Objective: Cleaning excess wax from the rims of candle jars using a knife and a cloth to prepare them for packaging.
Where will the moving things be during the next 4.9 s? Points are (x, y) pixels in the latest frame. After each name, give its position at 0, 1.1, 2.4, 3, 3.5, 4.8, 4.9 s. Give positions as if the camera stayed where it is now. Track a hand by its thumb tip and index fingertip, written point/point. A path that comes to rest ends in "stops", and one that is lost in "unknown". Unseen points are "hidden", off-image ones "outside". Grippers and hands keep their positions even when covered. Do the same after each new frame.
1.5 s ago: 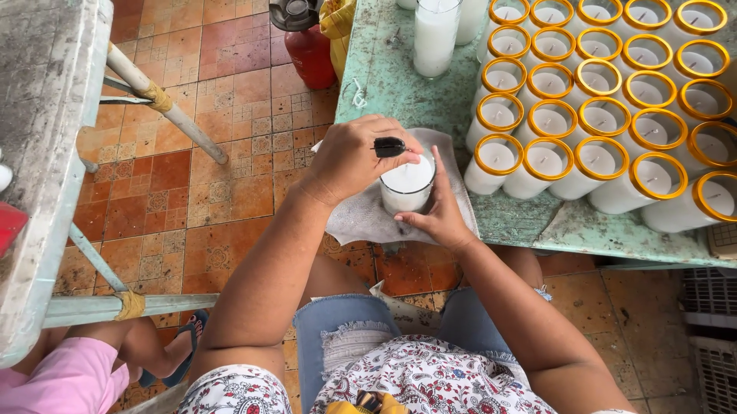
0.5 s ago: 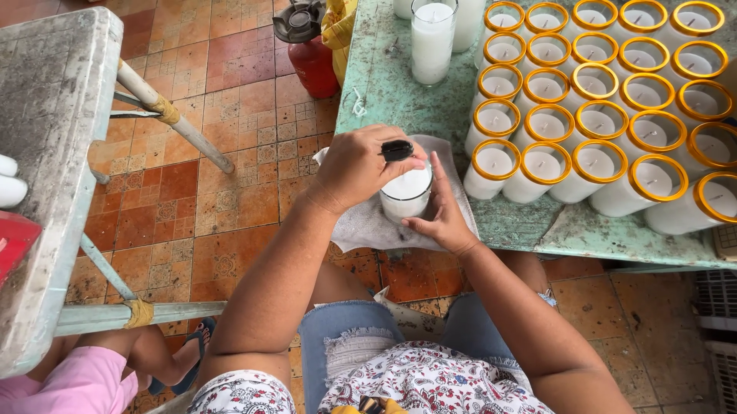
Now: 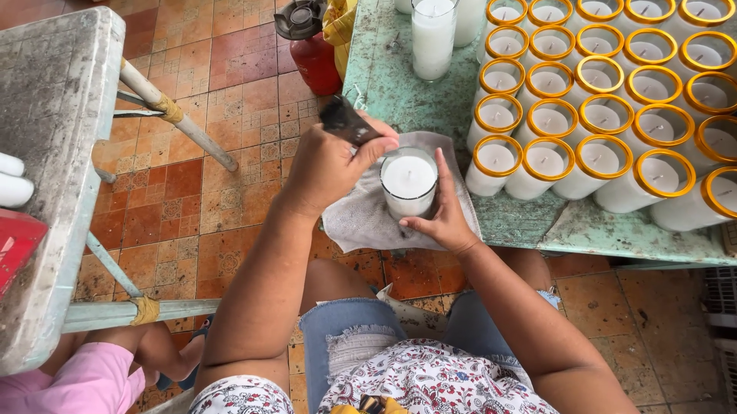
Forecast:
black-handled knife: (359, 131) (424, 155) (382, 191) (325, 201) (271, 235) (269, 241) (264, 241)
left hand: (399, 136)/(398, 135) (418, 158)/(408, 157) (405, 166)/(405, 161) (339, 189)/(351, 189) (311, 231)/(323, 230) (310, 231)/(321, 230) (304, 230)/(313, 229)
right hand: (400, 225)/(442, 150) (401, 223)/(439, 151) (414, 211)/(456, 162) (422, 221)/(437, 189) (423, 276)/(430, 275) (402, 207)/(424, 183) (415, 205)/(442, 188)

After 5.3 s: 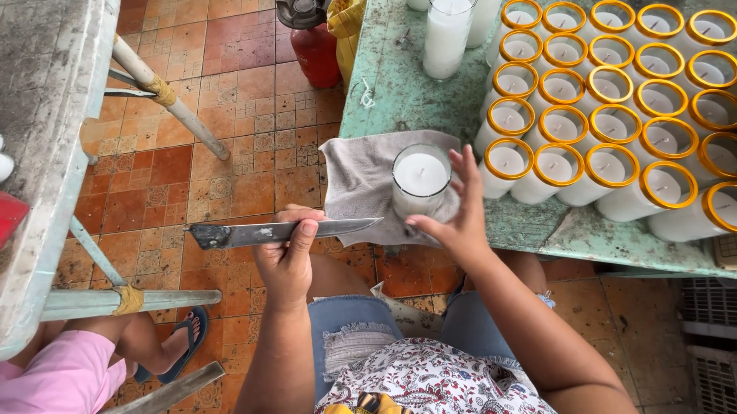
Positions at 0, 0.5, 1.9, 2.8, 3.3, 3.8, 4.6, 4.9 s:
black-handled knife: (282, 231) (273, 227) (412, 110) stops
clear glass jar with white candle: (420, 182) (432, 227) (418, 174) (440, 188) (397, 200) (390, 203) (389, 209) (390, 199)
white cloth: (382, 190) (382, 190) (382, 190) (188, 255) (304, 204) (373, 218) (362, 217) (295, 190)
left hand: (310, 220)/(319, 218) (289, 217)/(299, 214) (376, 106)/(377, 88) (155, 216)/(162, 220) (290, 189)/(293, 180) (391, 202)/(381, 187) (360, 186)/(352, 188) (344, 176)/(348, 178)
right hand: (406, 220)/(476, 146) (409, 260)/(447, 208) (399, 210)/(429, 164) (416, 216)/(448, 163) (399, 238)/(398, 172) (399, 243)/(378, 197) (389, 248)/(378, 183) (395, 238)/(390, 171)

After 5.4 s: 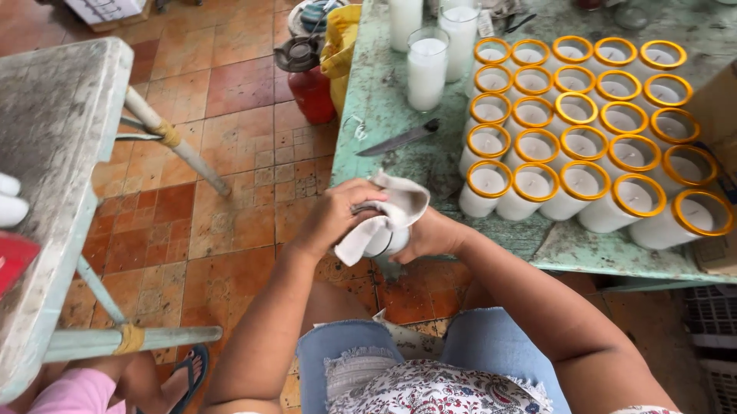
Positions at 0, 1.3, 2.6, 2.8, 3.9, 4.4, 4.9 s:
clear glass jar with white candle: (391, 233) (399, 232) (399, 235) (401, 240) (411, 227) (412, 233) (413, 223)
white cloth: (386, 215) (376, 223) (378, 229) (376, 232) (379, 231) (376, 242) (363, 221)
left hand: (385, 218)/(387, 198) (389, 204)/(379, 194) (408, 221)/(392, 203) (405, 217)/(386, 203) (420, 212)/(414, 195) (410, 210)/(391, 200) (368, 194)/(371, 193)
right hand: (388, 264)/(375, 209) (399, 267)/(392, 206) (409, 271)/(394, 220) (404, 276)/(397, 216) (418, 264)/(391, 200) (403, 272)/(402, 209) (405, 262)/(410, 197)

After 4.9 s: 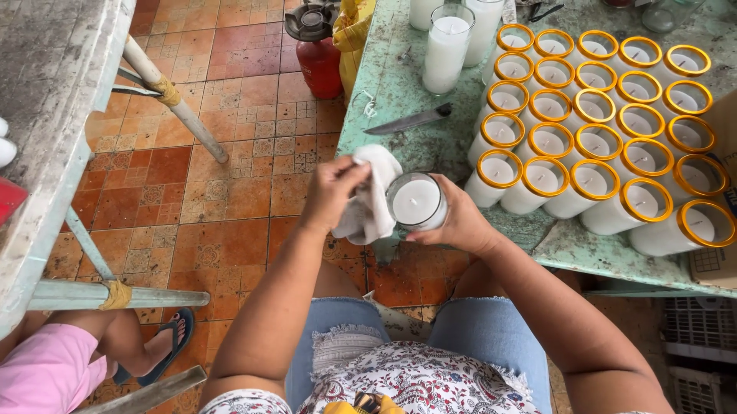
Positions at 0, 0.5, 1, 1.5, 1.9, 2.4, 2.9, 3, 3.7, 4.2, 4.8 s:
white cloth: (370, 195) (380, 203) (373, 210) (380, 211) (377, 203) (379, 208) (382, 206) (382, 204) (383, 198) (384, 204) (370, 178)
left hand: (375, 169)/(378, 170) (420, 180)/(417, 168) (414, 187)/(392, 173) (391, 188)/(379, 190) (408, 181)/(403, 163) (421, 187)/(412, 171) (399, 184)/(384, 178) (395, 184)/(385, 178) (415, 182)/(406, 167) (419, 180)/(409, 166) (370, 154)/(375, 147)
right hand: (406, 242)/(417, 177) (412, 231)/(412, 174) (403, 248)/(404, 188) (397, 247)/(415, 181) (398, 237)/(420, 177) (412, 249)/(398, 191) (397, 246)/(415, 179) (397, 247)/(415, 180) (402, 234)/(418, 174) (407, 247)/(408, 188) (398, 240)/(421, 172)

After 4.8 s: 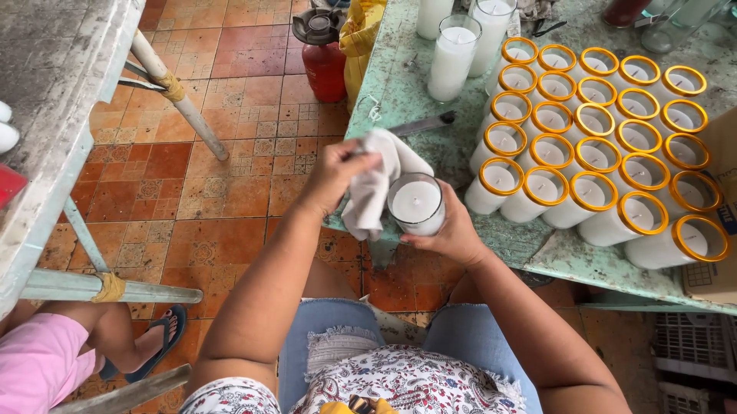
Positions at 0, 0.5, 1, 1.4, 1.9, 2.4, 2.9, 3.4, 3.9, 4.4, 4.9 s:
clear glass jar with white candle: (417, 205) (433, 193) (434, 205) (437, 202) (441, 201) (441, 199) (441, 195) (443, 197) (440, 193) (433, 193) (433, 202)
white cloth: (375, 179) (379, 164) (411, 196) (415, 199) (417, 206) (417, 210) (419, 208) (420, 214) (417, 200) (355, 185) (447, 183)
left hand: (377, 156)/(382, 150) (382, 134)/(382, 117) (449, 182)/(449, 172) (456, 186)/(453, 170) (452, 193)/(447, 185) (451, 190)/(449, 178) (449, 180)/(445, 168) (447, 173)/(441, 168) (430, 161)/(424, 156) (348, 150)/(358, 142) (448, 178)/(449, 180)
right hand: (400, 242)/(426, 176) (410, 225)/(447, 171) (421, 226)/(439, 161) (419, 222)/(436, 167) (418, 221)/(437, 166) (427, 222)/(437, 169) (415, 221)/(437, 158) (410, 215)/(451, 164) (407, 212)/(455, 164) (420, 220)/(451, 153) (420, 225)/(434, 172)

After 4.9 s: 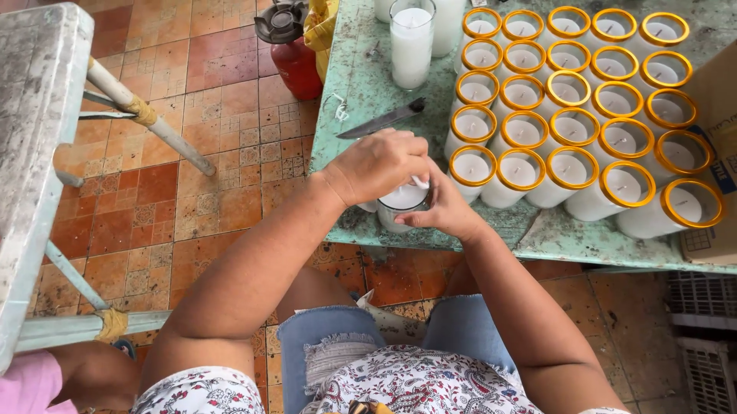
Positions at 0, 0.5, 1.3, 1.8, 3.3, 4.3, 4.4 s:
white cloth: (412, 181) (420, 180) (415, 180) (420, 176) (354, 163) (362, 234) (363, 235)
left hand: (413, 175)/(413, 177) (423, 163)/(418, 165) (414, 180)/(414, 176) (418, 157)/(411, 164) (377, 134)/(370, 123) (415, 189)/(410, 191) (411, 183)/(406, 190)
right hand: (393, 226)/(399, 170) (387, 224)/(407, 160) (394, 235)/(398, 173) (386, 230)/(400, 162) (404, 221)/(431, 140) (386, 223)/(407, 156) (386, 224)/(407, 156)

